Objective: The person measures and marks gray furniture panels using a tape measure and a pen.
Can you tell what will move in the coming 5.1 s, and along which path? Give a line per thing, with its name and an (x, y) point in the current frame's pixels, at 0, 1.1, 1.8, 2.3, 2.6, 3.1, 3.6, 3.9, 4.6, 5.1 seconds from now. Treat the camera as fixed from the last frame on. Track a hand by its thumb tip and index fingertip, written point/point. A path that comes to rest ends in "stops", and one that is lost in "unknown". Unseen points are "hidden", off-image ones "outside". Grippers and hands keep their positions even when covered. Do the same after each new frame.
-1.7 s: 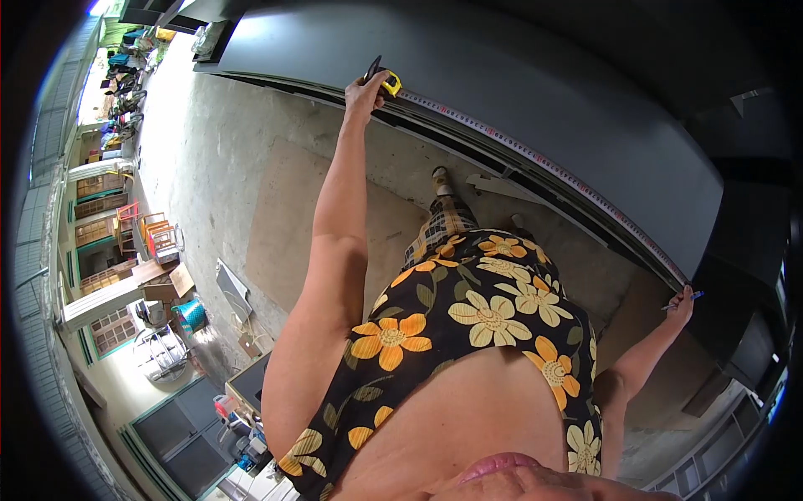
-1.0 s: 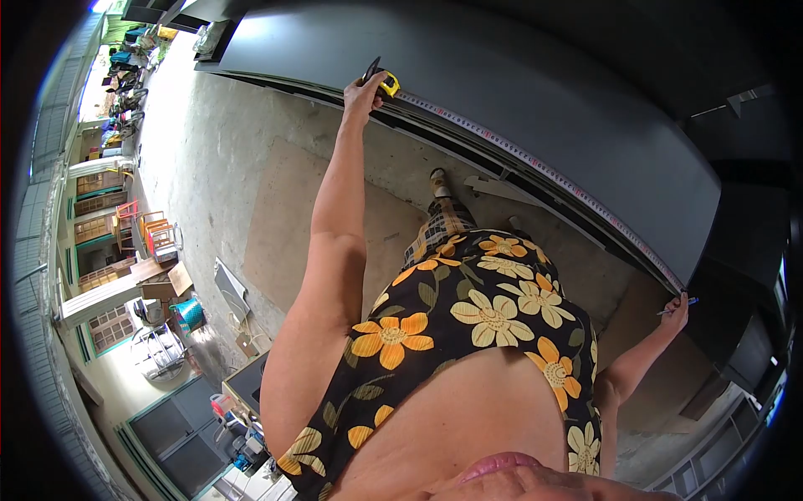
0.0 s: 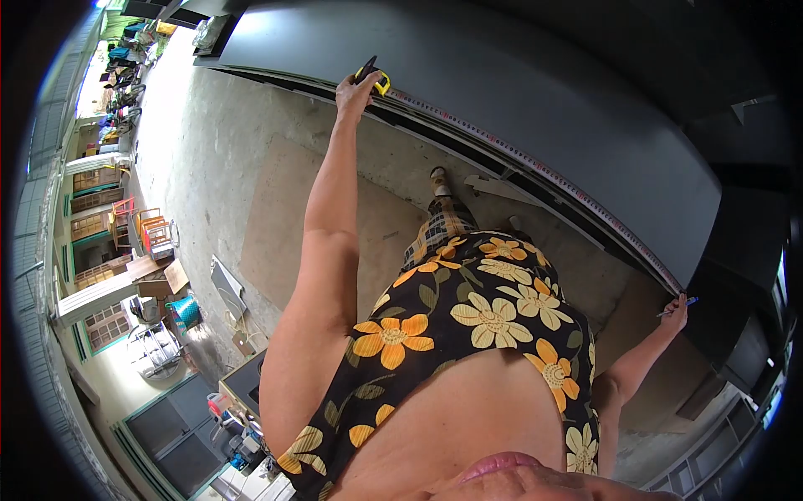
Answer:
yellow and black tape measure: (379, 84) (373, 83) (356, 79) (336, 88) (337, 88) (343, 77) (317, 68) (250, 59) (217, 58) (217, 56)
blue-capped pen: (688, 303) (687, 298) (509, 137) (435, 95) (435, 95) (433, 106) (451, 110) (459, 113) (475, 120) (473, 121)
left hand: (378, 73)/(369, 79) (371, 72)/(369, 78) (352, 73)/(355, 74) (329, 84)/(329, 82) (330, 84)/(327, 81) (331, 71)/(331, 67) (293, 59)/(296, 58) (241, 54)/(244, 57) (222, 55)/(225, 59) (222, 56)/(226, 59)
right hand: (684, 292)/(682, 294) (679, 287)/(682, 283) (488, 138)/(496, 136) (420, 101)/(425, 105) (421, 100)/(429, 106) (419, 109)/(427, 112) (441, 114)/(445, 115) (452, 116)/(455, 117) (464, 124)/(469, 125) (463, 124)/(467, 127)

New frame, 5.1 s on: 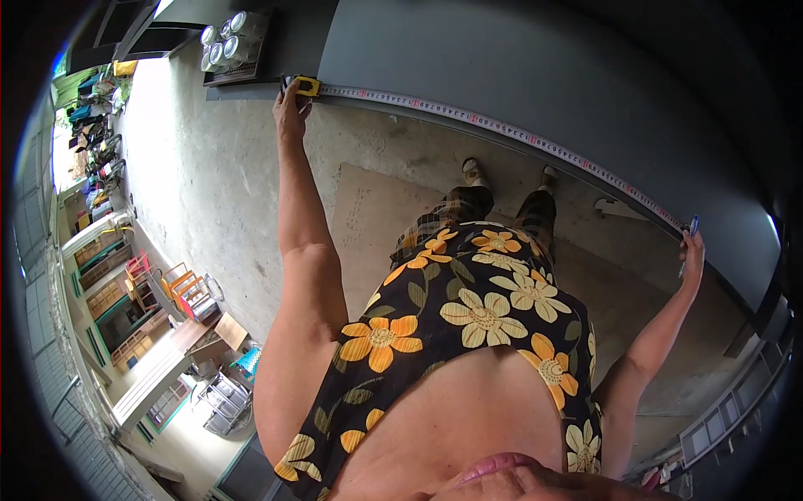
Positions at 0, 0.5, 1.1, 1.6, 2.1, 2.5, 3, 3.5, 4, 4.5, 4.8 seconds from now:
yellow and black tape measure: (304, 86) (303, 85) (302, 86) (305, 85) (319, 84) (312, 84) (300, 91) (287, 85) (479, 115) (565, 168) (627, 232)
blue-capped pen: (693, 230) (693, 232) (691, 230) (690, 226) (688, 226) (688, 224) (689, 225) (666, 194) (578, 148) (599, 176) (653, 242)
left hand: (295, 82)/(298, 85) (295, 82)/(297, 83) (293, 82)/(294, 83) (288, 89)/(293, 84) (287, 82)/(292, 84) (289, 81)/(290, 82) (292, 78)/(293, 82) (287, 73)/(287, 74) (475, 114)/(463, 95) (569, 171)/(568, 149) (628, 236)/(630, 212)
right hand: (685, 231)/(684, 230) (685, 231)/(684, 230) (684, 230)/(683, 229) (682, 227)/(683, 221) (680, 225)/(679, 226) (681, 226)/(680, 224) (681, 225)/(681, 224) (656, 198)/(656, 195) (559, 152)/(565, 153) (591, 187)/(595, 188) (640, 246)/(641, 247)

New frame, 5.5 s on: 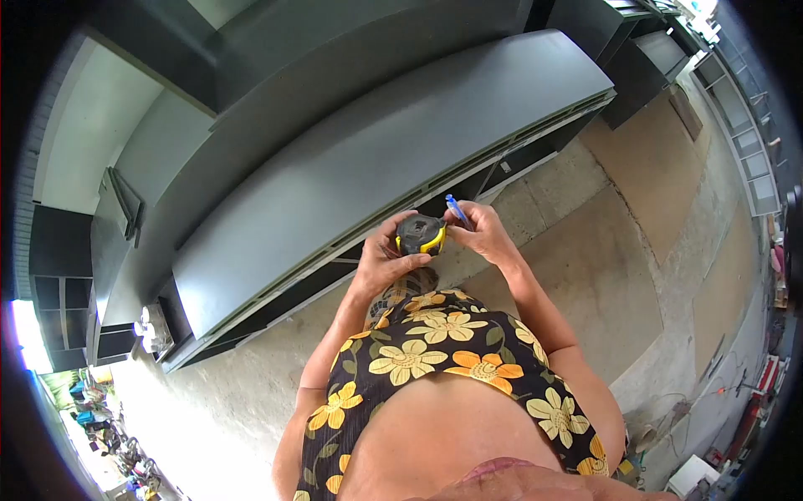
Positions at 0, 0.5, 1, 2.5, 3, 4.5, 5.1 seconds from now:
yellow and black tape measure: (420, 235) (424, 145) (447, 86) (408, 58) (405, 57) (345, 65) (320, 79)
blue-capped pen: (458, 212) (471, 128) (485, 70) (524, 6) (524, 7) (534, 3) (530, 7)
left hand: (429, 257)/(417, 213) (432, 173)/(420, 119) (461, 112)/(436, 69) (439, 52)/(406, 35) (436, 52)/(402, 35) (363, 62)/(330, 54) (345, 71)/(312, 66)
right hand: (446, 228)/(448, 222) (458, 137)/(459, 127) (473, 79)/(474, 70) (514, 4)/(510, 1) (512, 6)/(510, 1) (520, 4)/(519, 4) (521, 5)/(520, 5)

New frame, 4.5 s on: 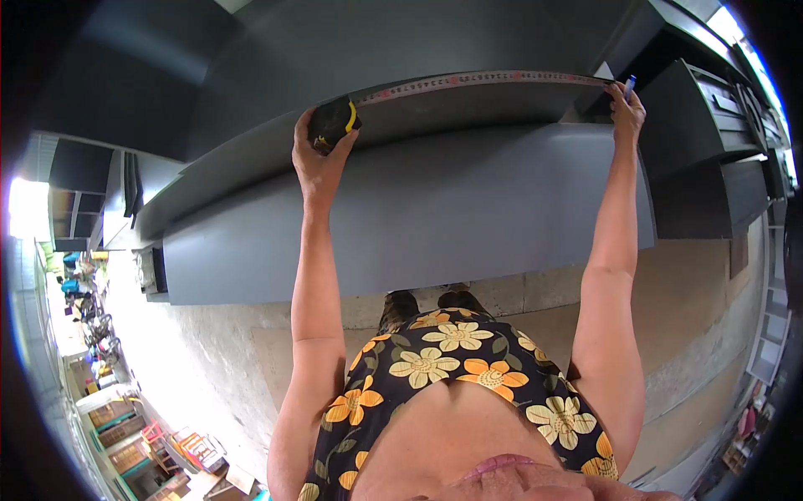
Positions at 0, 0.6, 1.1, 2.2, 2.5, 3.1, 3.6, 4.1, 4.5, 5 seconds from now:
yellow and black tape measure: (333, 125) (307, 130) (337, 111) (320, 122) (328, 118) (334, 115) stops
blue-capped pen: (629, 91) (621, 93) (640, 91) (474, 47) (395, 43) (408, 41) (384, 51) (378, 50) (373, 47) (373, 39)
left hand: (346, 135)/(313, 113) (328, 135)/(297, 115) (322, 136)/(295, 116) (335, 127)/(310, 108) (345, 125)/(317, 106) (351, 123)/(323, 103) (353, 121)/(329, 102) stops
right hand: (609, 85)/(609, 84) (610, 87)/(610, 85) (609, 90)/(609, 88) (472, 32)/(457, 43) (380, 46)/(382, 45) (386, 49)/(392, 46) (368, 55)/(375, 54) (366, 52)/(374, 52) (363, 51)/(374, 54) (367, 34)/(379, 42)

